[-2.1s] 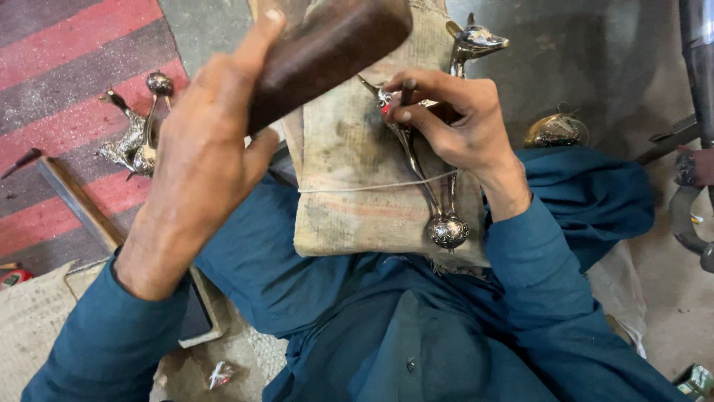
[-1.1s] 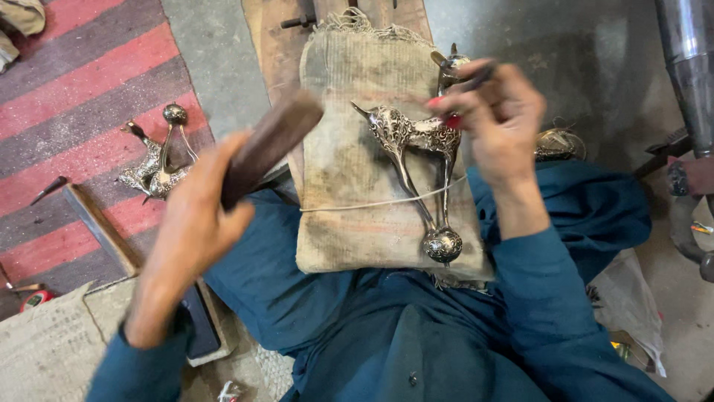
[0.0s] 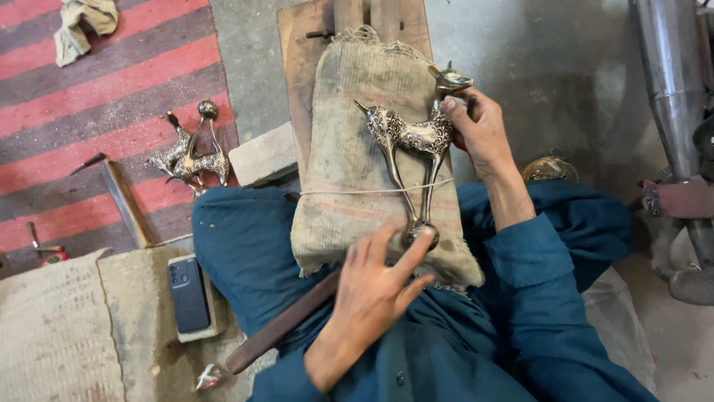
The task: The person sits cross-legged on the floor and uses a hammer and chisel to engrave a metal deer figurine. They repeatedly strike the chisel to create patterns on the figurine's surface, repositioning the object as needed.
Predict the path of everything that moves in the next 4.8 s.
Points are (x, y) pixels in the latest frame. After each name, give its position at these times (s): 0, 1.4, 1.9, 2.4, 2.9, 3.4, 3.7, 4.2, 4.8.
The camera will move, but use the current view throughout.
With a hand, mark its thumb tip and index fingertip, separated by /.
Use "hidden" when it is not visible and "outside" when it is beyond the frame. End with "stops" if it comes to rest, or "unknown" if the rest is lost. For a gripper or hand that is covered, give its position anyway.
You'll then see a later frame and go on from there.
engraved metal deer figurine: (411, 135) (415, 155) (423, 156) (432, 183) (403, 244) (369, 254) (347, 261) (330, 230) (393, 179)
small metal chisel: hidden hidden hidden hidden (512, 308) (447, 379) (445, 292) (443, 217) (460, 249)
left hand: (423, 276)/(421, 233) (380, 269)/(383, 236) (383, 263)/(392, 242) (379, 266)/(390, 250) (376, 259)/(375, 249) (376, 261)/(371, 248) (394, 268)/(334, 226) (336, 204)/(349, 174) (423, 234)/(456, 187)
right hand: (447, 99)/(440, 95) (466, 133)/(459, 108) (470, 137)/(468, 115) (496, 174)/(500, 145) (447, 285)/(455, 251) (382, 333)/(387, 309) (329, 340)/(330, 313) (409, 199)/(403, 175) (436, 227)/(427, 227)

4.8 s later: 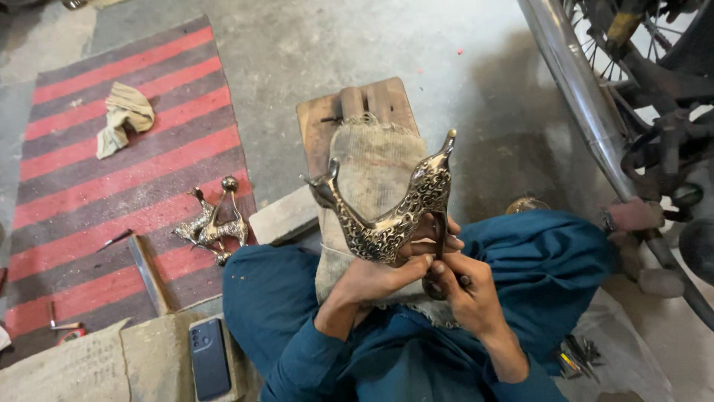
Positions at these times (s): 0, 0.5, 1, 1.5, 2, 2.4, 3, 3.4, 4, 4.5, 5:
engraved metal deer figurine: (396, 223) (397, 224) (394, 220) (375, 199) (377, 199) (374, 201) (374, 201) (379, 200) (303, 131) (395, 192) (407, 193)
small metal chisel: (460, 280) (453, 277) (450, 267) (447, 255) (444, 244) (438, 244) (429, 249) (432, 268) (436, 274) (452, 240) hidden
thin white string loop: (332, 250) (332, 250) (332, 250) (374, 250) (379, 242) (382, 239) (374, 243) (375, 260) (373, 261) (341, 249) (402, 249)
left hand: (426, 262)/(447, 222) (429, 260)/(446, 225) (373, 238)/(371, 200) (357, 210)/(373, 195) (348, 195)/(360, 165) (358, 223)/(362, 190) (327, 223)/(326, 192) (394, 193)/(383, 161) (262, 135)/(268, 115) (423, 226)/(376, 187) (401, 280)/(395, 254)
right hand: (436, 263)/(429, 265) (432, 262)/(423, 269) (431, 242)/(435, 234) (425, 262)/(433, 256) (423, 245)/(420, 238) (416, 245)/(414, 236) (410, 246)/(407, 233) (418, 273)/(413, 261) (418, 282)/(422, 275) (432, 249)/(432, 234) (425, 226)/(434, 220)

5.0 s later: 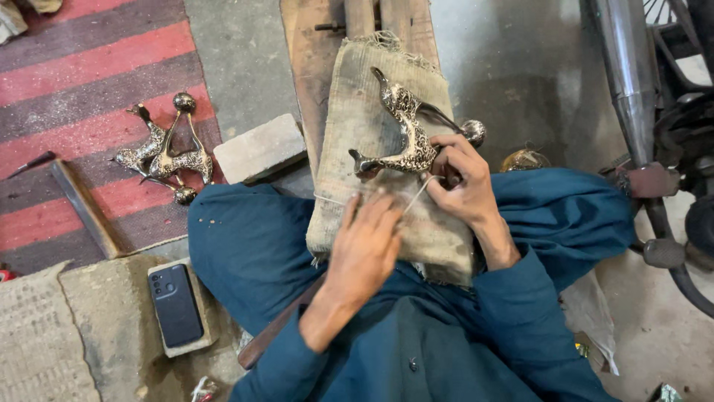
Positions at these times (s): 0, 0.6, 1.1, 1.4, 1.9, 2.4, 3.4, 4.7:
engraved metal deer figurine: (413, 134) (419, 153) (429, 158) (433, 156) stops
dark wooden mallet stick: (284, 318) (284, 318) hidden hidden hidden (332, 285) (307, 149) (367, 54)
small metal chisel: hidden hidden hidden (486, 189) (470, 184) (482, 143) (441, 138) (435, 139)
thin white string loop: (411, 202) (457, 166) (397, 179) (391, 169) (386, 173) (391, 168) stops
left hand: (399, 234)/(396, 205) (376, 174)/(379, 165) (421, 255)/(430, 225) (405, 224)/(426, 210) (411, 224)/(419, 197) (325, 311)/(313, 290) (299, 202)/(284, 156) (329, 97)/(374, 47)
right hand: (428, 174)/(440, 168) (473, 162)/(481, 144) (471, 176)/(469, 135) (468, 183)/(463, 161) (432, 189)/(444, 175) (483, 153)/(483, 138) (432, 145)/(438, 125) (429, 146)/(430, 122)

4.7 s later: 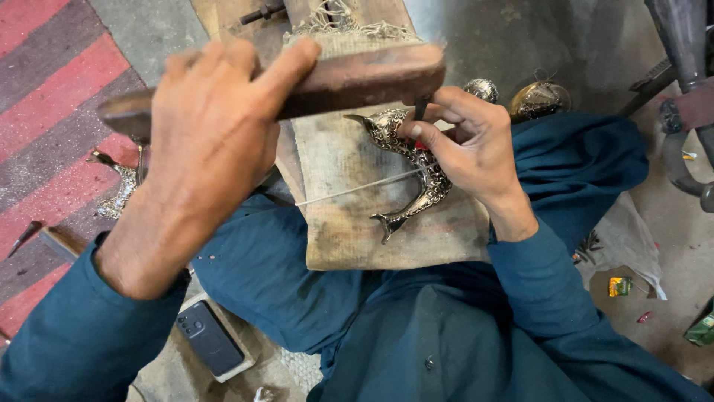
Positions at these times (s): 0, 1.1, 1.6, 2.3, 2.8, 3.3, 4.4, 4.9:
dark wooden mallet stick: (279, 93) (298, 61) (299, 78) (174, 144) (246, 181) (283, 211) (283, 204) (298, 178)
small metal chisel: (418, 116) (416, 114) (415, 113) (435, 109) (412, 124) (394, 112) hidden hidden
left hand: (274, 110)/(306, 37) (284, 114)/(301, 22) (275, 100)/(305, 28) (273, 170)/(229, 122) (288, 221)/(248, 184) (304, 242)/(254, 205) (257, 220)/(270, 180) (265, 217)/(253, 173)
right hand: (413, 126)/(408, 97) (412, 129)/(408, 99) (412, 128)/(405, 99) (427, 118)/(429, 95) (407, 127)/(405, 112) (386, 120)/(386, 101) (379, 113)/(375, 101) (366, 117)/(363, 104)

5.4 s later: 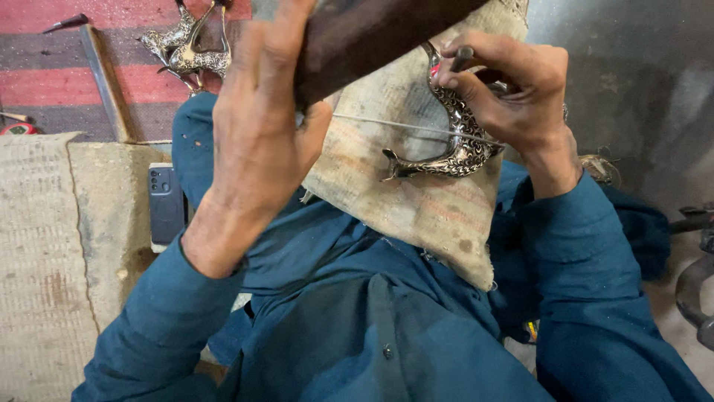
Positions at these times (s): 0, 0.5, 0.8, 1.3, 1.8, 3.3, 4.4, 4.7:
dark wooden mallet stick: (346, 50) (344, 53) (314, 63) (296, 47) (333, 42) (335, 61) (327, 29) (337, 32)
small metal chisel: (455, 65) (451, 64) (449, 65) (451, 66) (450, 60) (489, 73) (483, 67) (479, 55)
left hand: (305, 95)/(329, 5) (290, 83)/(327, 15) (283, 78)/(311, 5) (299, 93)/(273, 2) (290, 65)/outside (309, 87)/(322, 13) (317, 47)/outside (325, 80)/outside
right hand: (447, 73)/(455, 60) (446, 73)/(446, 53) (436, 79)/(441, 57) (442, 72)/(448, 52) (445, 69)/(444, 44) (479, 74)/(493, 58) (479, 70)/(485, 39) (471, 62)/(477, 45)

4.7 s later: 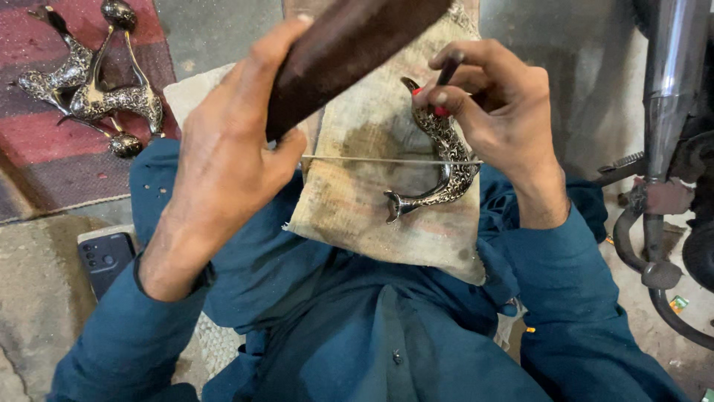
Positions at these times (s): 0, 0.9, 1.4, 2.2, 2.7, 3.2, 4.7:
dark wooden mallet stick: (312, 78) (305, 80) (295, 72) (294, 62) (247, 55) (312, 57) (299, 15)
small metal chisel: (444, 76) (438, 83) (437, 81) (433, 84) (486, 60) (454, 77) (454, 88)
left hand: (298, 124)/(289, 29) (275, 99)/(306, 20) (274, 100)/(302, 12) (275, 77)/outside (284, 111)/(250, 30) (300, 120)/(280, 42) (301, 29)/outside
right hand: (436, 82)/(442, 66) (433, 92)/(433, 67) (436, 93)/(429, 56) (432, 95)/(424, 66) (471, 67)/(480, 42) (446, 84)/(453, 59) (445, 92)/(464, 90)

